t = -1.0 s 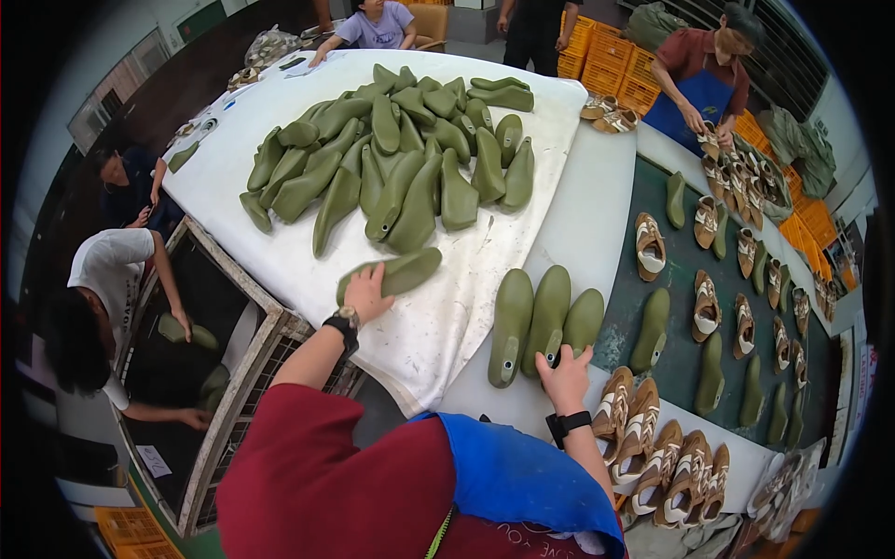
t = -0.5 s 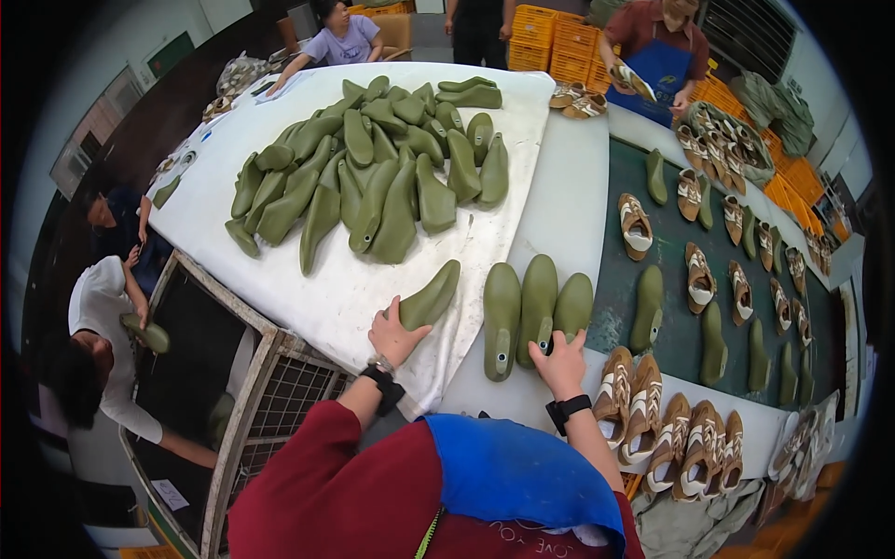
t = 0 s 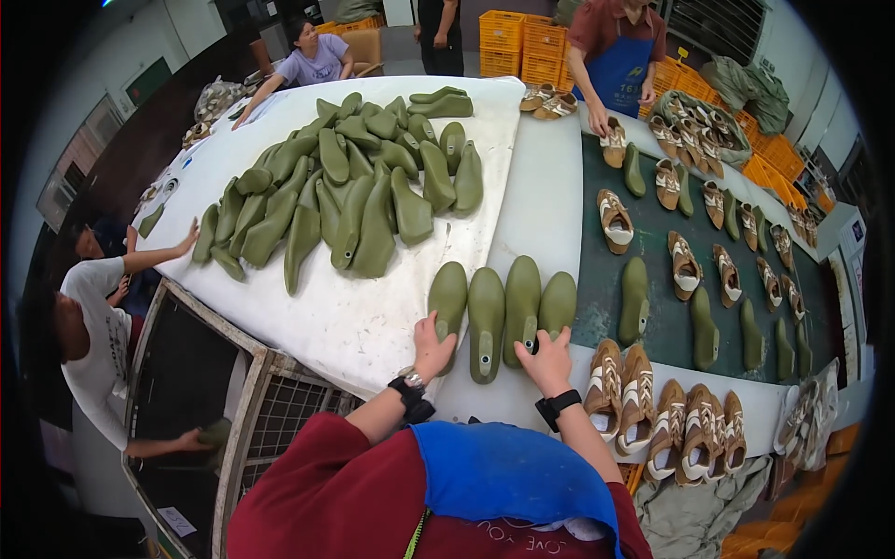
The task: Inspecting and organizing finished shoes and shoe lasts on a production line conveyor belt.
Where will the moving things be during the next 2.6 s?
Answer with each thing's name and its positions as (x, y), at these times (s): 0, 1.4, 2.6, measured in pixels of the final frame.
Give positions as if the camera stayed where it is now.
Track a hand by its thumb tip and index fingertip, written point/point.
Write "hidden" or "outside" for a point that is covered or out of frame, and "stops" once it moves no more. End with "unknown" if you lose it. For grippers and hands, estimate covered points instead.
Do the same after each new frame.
green shoe last: (446, 310) (465, 292) (465, 292)
green shoe last: (410, 208) (459, 247) (511, 150)
green shoe last: (438, 179) (438, 179) (428, 215)
left hand: (452, 337)/(433, 311) (443, 249)/(442, 248) (426, 240)/(404, 216)

